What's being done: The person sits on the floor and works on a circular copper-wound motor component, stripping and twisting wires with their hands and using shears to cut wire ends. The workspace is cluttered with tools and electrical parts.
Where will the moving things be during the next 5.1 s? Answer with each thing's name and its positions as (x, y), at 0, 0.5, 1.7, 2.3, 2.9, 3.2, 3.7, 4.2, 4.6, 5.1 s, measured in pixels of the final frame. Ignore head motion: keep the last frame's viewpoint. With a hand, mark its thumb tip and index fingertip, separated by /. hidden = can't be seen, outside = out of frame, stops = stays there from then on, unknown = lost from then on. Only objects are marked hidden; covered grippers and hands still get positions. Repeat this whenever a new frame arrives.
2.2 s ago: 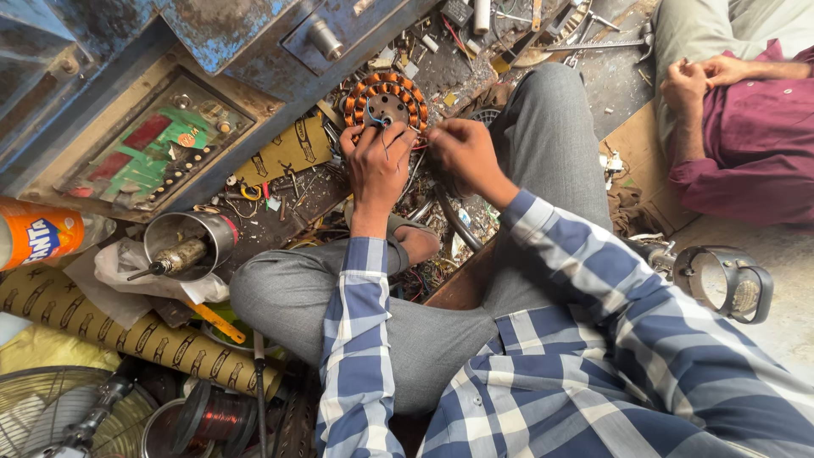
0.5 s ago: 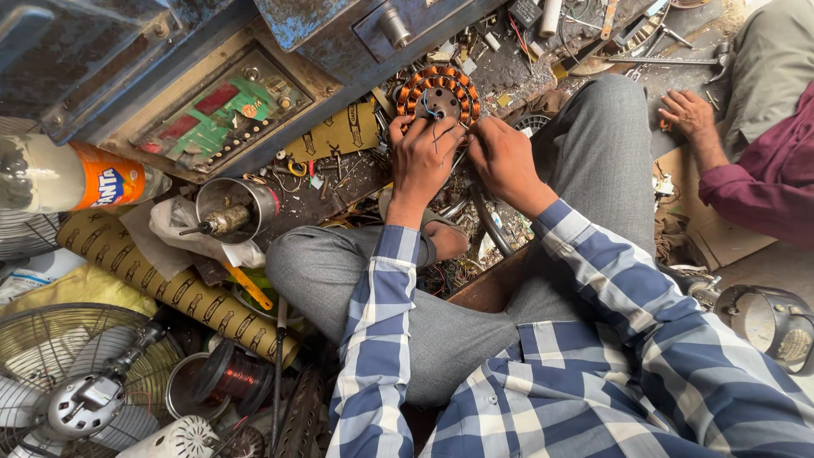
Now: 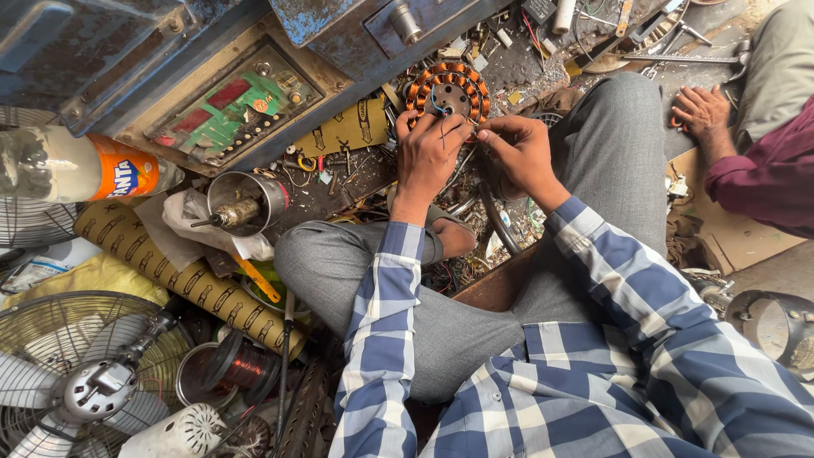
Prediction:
left hand: (463, 134)/(469, 127) (466, 133)/(470, 121) (457, 131)/(471, 121) (463, 130)/(469, 118) (460, 129)/(471, 122) (458, 129)/(469, 123) (462, 130)/(471, 123) (461, 131)/(470, 123) (457, 133)/(469, 123) (448, 129)/(446, 122)

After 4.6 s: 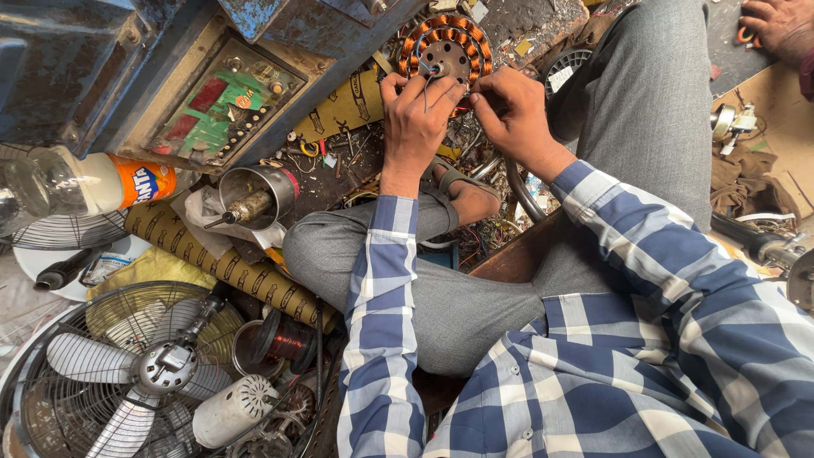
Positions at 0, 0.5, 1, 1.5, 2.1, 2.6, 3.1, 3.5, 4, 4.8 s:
left hand: (449, 97)/(460, 83) (438, 94)/(434, 85) (440, 93)/(439, 80) (438, 84)/(439, 76) (436, 84)/(432, 77) (433, 84)/(431, 75) (436, 83)/(432, 74) (439, 91)/(431, 82) (417, 87)/(415, 83) (442, 75)/(436, 63)
right hand: (475, 96)/(478, 90) (464, 105)/(467, 83) (453, 97)/(461, 83) (452, 103)/(462, 94) (456, 106)/(460, 90) (450, 107)/(456, 86) (451, 104)/(455, 84) (486, 98)/(480, 87) (471, 124)/(468, 114) (460, 100)/(460, 87)

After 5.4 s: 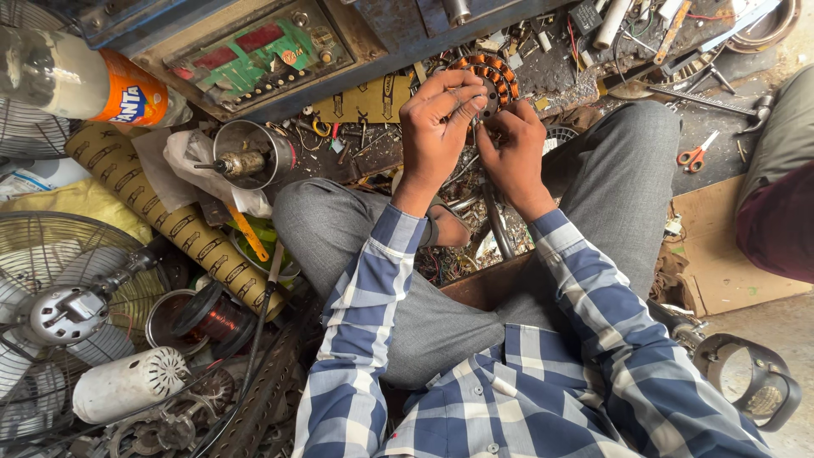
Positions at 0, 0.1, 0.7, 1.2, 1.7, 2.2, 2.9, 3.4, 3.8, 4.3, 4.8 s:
circular copper-wound motor stator: (483, 92) (483, 89) (480, 93) (476, 98) (472, 97) (469, 98) (460, 94) (456, 92) (455, 94) (468, 99) (474, 97)
left hand: (484, 97)/(482, 85) (486, 96)/(483, 84) (457, 89)/(461, 76) (469, 149)/(465, 135) (472, 134)/(470, 127) (467, 141)/(463, 136) (462, 145)/(468, 118) (466, 138)/(467, 121) (466, 134)/(461, 126) (487, 144)/(488, 135) (491, 141)/(490, 137)
right hand: (480, 128)/(489, 127) (480, 125)/(489, 125) (479, 119)/(486, 116) (481, 147)/(485, 140) (474, 147)/(484, 150) (480, 152)/(481, 140) (473, 120)/(489, 105) (476, 108)/(502, 80) (490, 122)/(503, 109) (507, 154)/(511, 140) (511, 147)/(518, 136)

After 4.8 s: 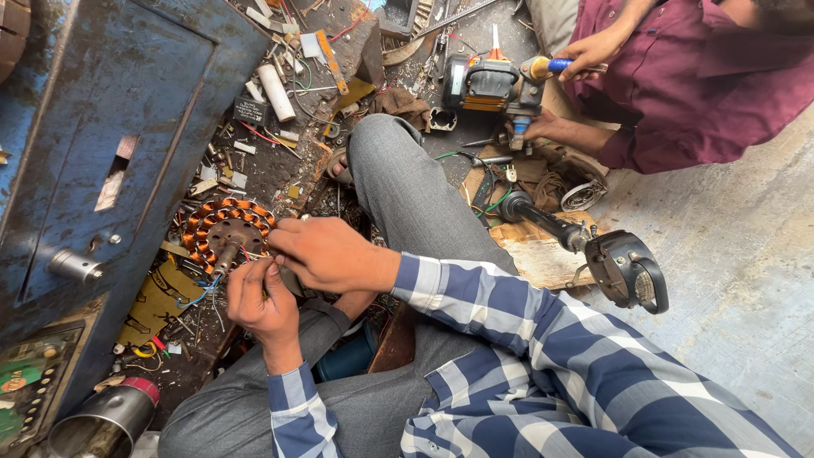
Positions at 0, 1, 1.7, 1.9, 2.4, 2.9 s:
circular copper-wound motor stator: (230, 237) (242, 205) stops
left hand: (272, 260)/(268, 258) (264, 280)/(262, 276) (278, 303)/(284, 299) (346, 294)/(350, 286) (433, 251)/(447, 264) (437, 254)/(450, 264)
right hand: (282, 263)/(279, 248) (470, 185)/(490, 170) (469, 165)/(470, 172) (442, 146)/(452, 146) (463, 78)/(463, 68) (491, 54)/(497, 52)

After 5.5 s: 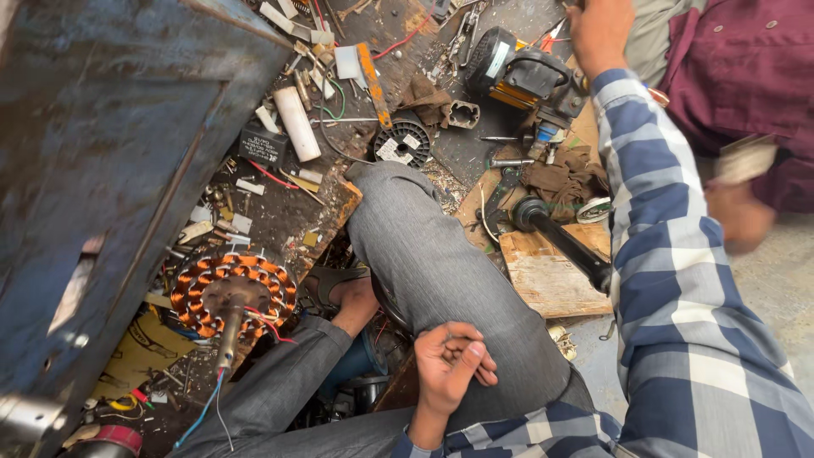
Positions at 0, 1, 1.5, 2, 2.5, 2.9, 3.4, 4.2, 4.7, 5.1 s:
circular copper-wound motor stator: (234, 295) (234, 295) (234, 295) (234, 295) (234, 295) (234, 295) (225, 292) (224, 296) (222, 296) (219, 305)
left hand: (477, 342)/(482, 339) (486, 336)/(489, 333) (469, 353)/(472, 338) (426, 452)/(418, 438) (201, 456)/(195, 445) (199, 398)/(192, 385) (242, 391)/(235, 387) (280, 365)/(273, 356) (267, 353)/(262, 342) (267, 380)/(242, 372)
right hand: (567, 7)/(581, 0) outside/(491, 2) (483, 210)/(490, 200) (467, 179)/(467, 156) (452, 47)/(437, 7) (394, 43)/outside (304, 336)/(295, 325) (302, 334)/(301, 329) (273, 345)/(277, 336) (262, 358)/(268, 344)

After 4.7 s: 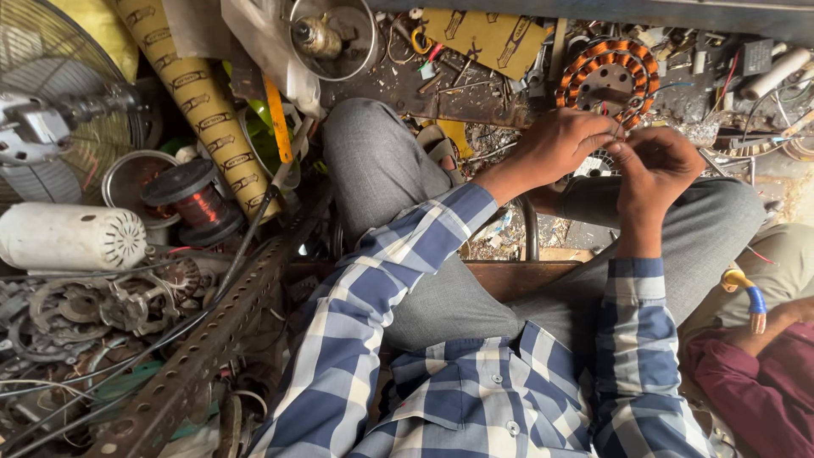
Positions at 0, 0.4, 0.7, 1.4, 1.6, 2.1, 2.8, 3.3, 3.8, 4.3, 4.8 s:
circular copper-wound motor stator: (607, 83) (608, 82) (632, 79) stops
left hand: (614, 138)/(618, 131) (587, 144)/(595, 119) (485, 94)/(491, 72) (455, 72)/(446, 56) (451, 72)/(441, 65) (532, 151)/(533, 143) (552, 148)/(550, 146) (549, 156)/(550, 150) (557, 143)/(550, 140) (566, 133)/(553, 132) (534, 86)/(536, 95)
right hand: (614, 141)/(628, 143) (620, 136)/(635, 137) (607, 144)/(618, 145) (562, 160)/(570, 158) (563, 161)/(571, 159) (558, 159)/(565, 141) (560, 145)/(557, 151) (568, 155)/(566, 154) (560, 146)/(559, 149) (576, 142)/(567, 139) outside

